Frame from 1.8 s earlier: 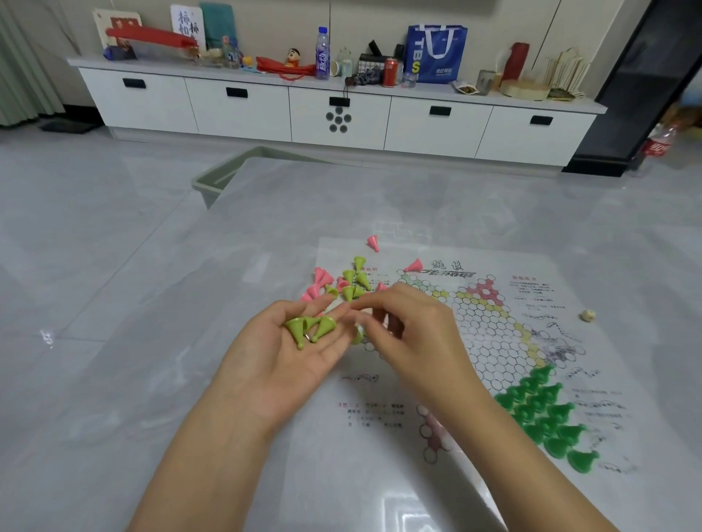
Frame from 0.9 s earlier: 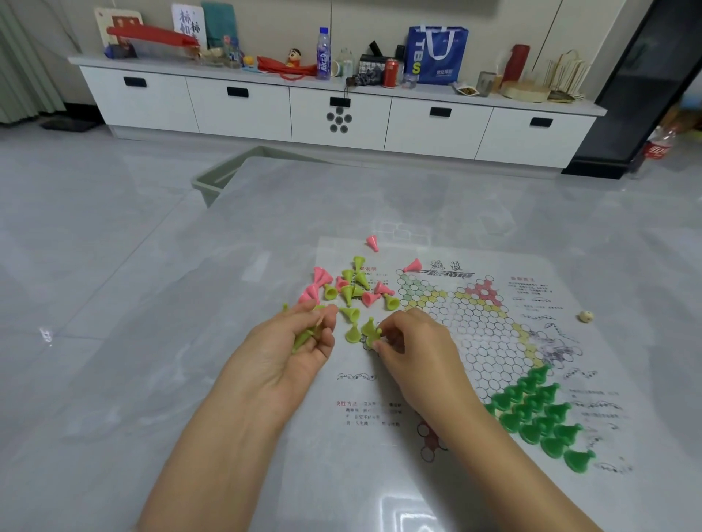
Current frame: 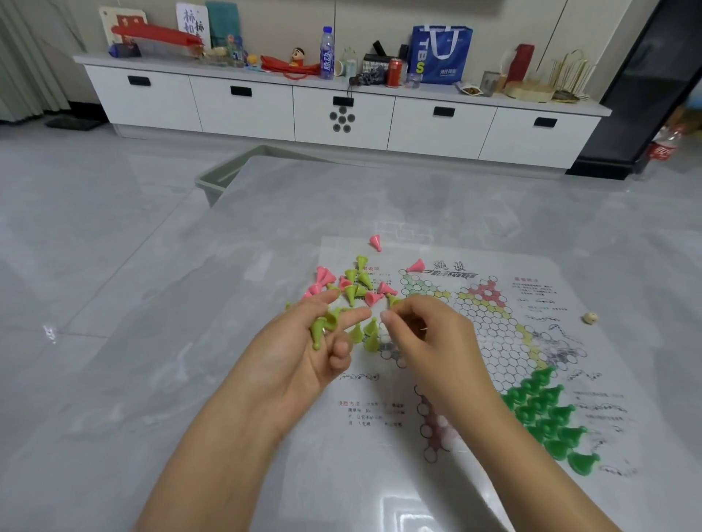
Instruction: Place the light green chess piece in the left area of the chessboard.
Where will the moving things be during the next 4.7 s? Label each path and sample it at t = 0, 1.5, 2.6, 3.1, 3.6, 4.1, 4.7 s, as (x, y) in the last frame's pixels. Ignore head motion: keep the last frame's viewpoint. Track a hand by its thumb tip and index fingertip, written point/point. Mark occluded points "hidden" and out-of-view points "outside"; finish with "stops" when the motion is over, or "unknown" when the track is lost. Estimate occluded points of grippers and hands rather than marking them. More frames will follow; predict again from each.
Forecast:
light green cone piece: (331, 319) (387, 322) hidden (385, 322) stops
light green cone piece: (317, 332) hidden (376, 297) (413, 299) (389, 339) stops
left hand: (336, 305)/(347, 289) (305, 323)/(315, 297) (320, 293)/(325, 283) (281, 315)/(293, 318) (302, 303)/(303, 289) (300, 303)/(319, 286) (284, 286)/(299, 289)
right hand: (381, 309)/(381, 328) (387, 315)/(388, 314) (374, 306)/(371, 305) (407, 301)/(405, 302) (394, 326)/(389, 324) (391, 324)/(386, 321) (393, 298)/(390, 291)

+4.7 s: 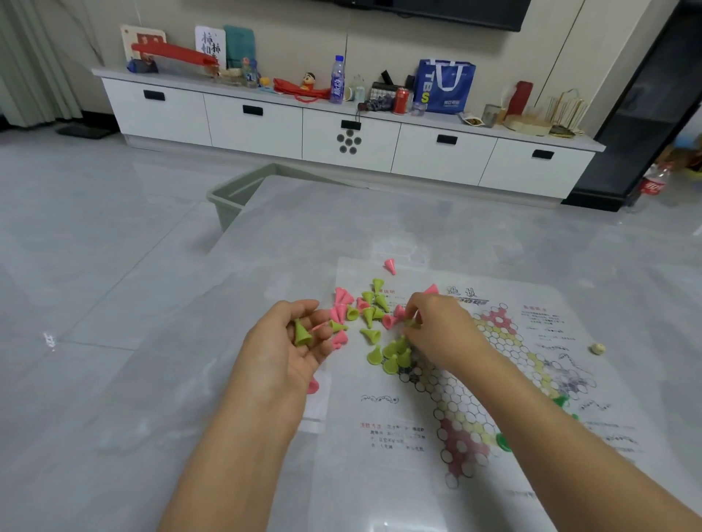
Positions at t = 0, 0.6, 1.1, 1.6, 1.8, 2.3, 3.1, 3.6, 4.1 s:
light green cone piece: hidden hidden hidden (392, 267) (417, 297) (442, 329) (434, 332) (434, 351) (419, 368)
light green cone piece: hidden hidden hidden hidden hidden hidden (392, 365) (367, 348) (340, 338)
light green cone piece: hidden hidden hidden hidden hidden hidden (378, 385) (353, 367) (327, 359)
left hand: (312, 306)/(331, 311) (288, 317)/(302, 305) (414, 429)/(411, 419) (413, 445)/(388, 475) (405, 408)/(379, 455) (358, 333)/(359, 403) (407, 353)/(428, 354) (383, 337)/(401, 331) (351, 329)/(372, 320)
right hand: (409, 321)/(405, 313) (367, 324)/(354, 307) (369, 310)/(356, 308) (384, 268)/(374, 263) (411, 286)/(407, 280) (431, 319)/(432, 312) (430, 333)/(434, 331) (432, 345)/(432, 348) (420, 356)/(418, 358)

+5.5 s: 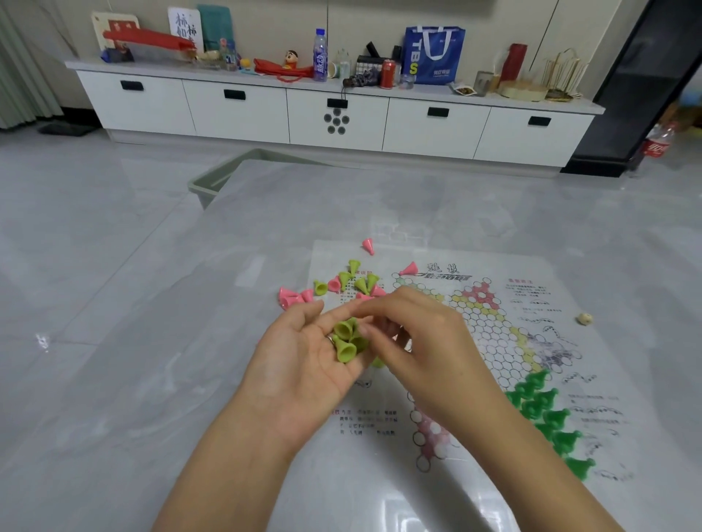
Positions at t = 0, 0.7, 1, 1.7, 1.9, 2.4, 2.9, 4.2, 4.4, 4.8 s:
light green cone piece: (358, 327) (361, 325) (358, 314) (395, 314) (391, 319) stops
light green cone piece: (343, 330) hidden hidden (305, 329) (301, 329) (309, 325) (354, 331) (395, 336) stops
light green cone piece: (372, 281) (372, 281) (372, 281) (372, 281) (372, 281) (372, 281) (372, 281) (372, 281) (372, 281) (358, 287)
light green cone piece: (347, 352) (361, 353) (345, 351) (300, 345) (297, 346) (304, 344) (345, 353) (313, 330) (299, 332) (279, 328)
light green cone piece: (361, 285) (361, 285) (361, 285) (361, 285) (361, 285) (361, 285) (361, 285) (361, 285) (361, 285) (347, 306)
left hand: (331, 299)/(382, 301) (344, 308)/(390, 304) (348, 312)/(375, 302) (306, 321)/(325, 300) (300, 315)/(321, 299) (309, 323)/(331, 299) (353, 329)/(373, 299) (321, 306)/(321, 286) (307, 311)/(314, 287) (286, 305)/(296, 284)
right hand: (358, 325)/(347, 316) (354, 317)/(350, 315) (355, 305)/(347, 307) (399, 308)/(396, 307) (393, 311)/(393, 315) (401, 307)/(397, 295) (349, 333)/(341, 318) (402, 323)/(400, 324) (402, 280)/(393, 280) (370, 276)/(363, 274)

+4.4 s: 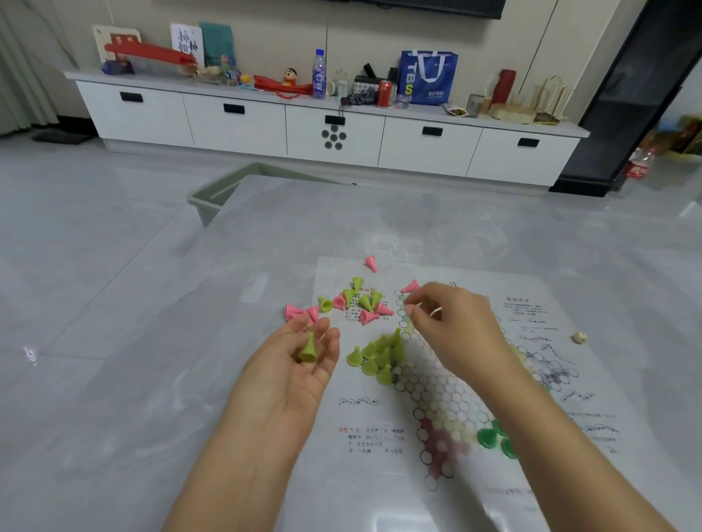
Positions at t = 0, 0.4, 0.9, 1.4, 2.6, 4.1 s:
light green cone piece: (375, 298) (364, 306) (344, 319) (430, 325) (400, 366) (399, 367)
light green cone piece: (308, 350) (289, 346) (319, 366) (333, 363) (315, 361) (403, 384)
light green cone piece: (365, 303) (352, 324) (335, 351) (341, 351) (323, 348) (302, 334)
left hand: (317, 329)/(323, 305) (296, 323)/(307, 303) (321, 319)/(349, 314) (353, 332)/(373, 322) (336, 331)/(341, 312) (325, 335)/(330, 311)
right hand: (408, 299)/(399, 299) (374, 293)/(366, 291) (332, 331)/(318, 313) (424, 324)/(423, 319) (398, 359)/(398, 352) (405, 368)/(405, 367)

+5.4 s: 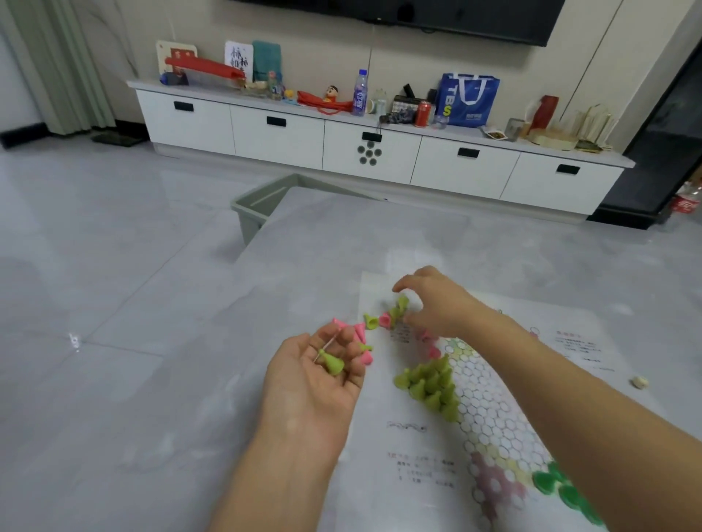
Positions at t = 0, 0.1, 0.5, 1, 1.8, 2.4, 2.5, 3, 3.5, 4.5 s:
light green cone piece: (403, 303) (399, 307) (395, 284) (504, 309) (460, 351) (453, 354) (454, 356) (456, 357) stops
light green cone piece: (395, 314) (394, 313) (400, 330) (414, 367) (399, 366) (397, 367) (395, 366) (429, 375) (485, 344) (464, 370)
light green cone piece: (332, 363) (326, 362) (326, 358) (399, 375) (382, 376) (381, 376) (380, 375) (409, 377) (392, 383) (376, 375)
left hand: (319, 333)/(342, 326) (321, 334)/(337, 325) (333, 332)/(345, 321) (408, 346)/(427, 341) (397, 345)/(408, 337) (395, 344)/(406, 337) (393, 344)/(406, 336) (417, 348)/(429, 331) (402, 352)/(414, 344) (389, 347)/(401, 337)
right hand: (406, 311)/(391, 286) (393, 320)/(380, 298) (394, 286)/(395, 281) (495, 311)/(488, 320) (464, 345)/(459, 340) (454, 349)/(450, 341) (462, 349)/(455, 334) (436, 371)/(417, 357) (480, 341)/(474, 337) (455, 363)/(456, 357)

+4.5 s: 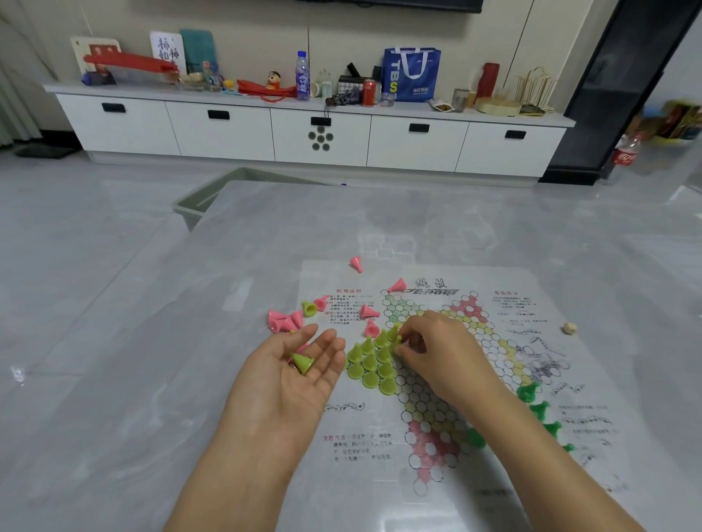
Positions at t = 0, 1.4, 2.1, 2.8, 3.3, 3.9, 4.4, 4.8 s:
light green cone piece: hidden (278, 341) (281, 343) (327, 339) (425, 318) (403, 363) (403, 363) hidden
light green cone piece: (303, 363) (229, 355) (212, 367) (283, 383) (334, 394) (318, 380) (323, 378) (356, 398)
light green cone piece: (308, 308) (252, 334) (233, 351) (290, 361) (330, 368) (321, 366) (314, 365) (360, 356)
left hand: (315, 332)/(325, 321) (231, 326)/(245, 314) (214, 329)/(217, 332) (313, 322)/(324, 351) (348, 340)/(364, 334) (322, 370)/(326, 335) (327, 348)/(331, 328) (354, 347)/(365, 324)
right hand: (393, 338)/(395, 332) (276, 293)/(267, 293) (297, 333)/(289, 329) (334, 344)/(326, 339) (422, 319)/(417, 315) (399, 351)/(397, 346) (399, 348)/(397, 340) (364, 340)/(363, 349)

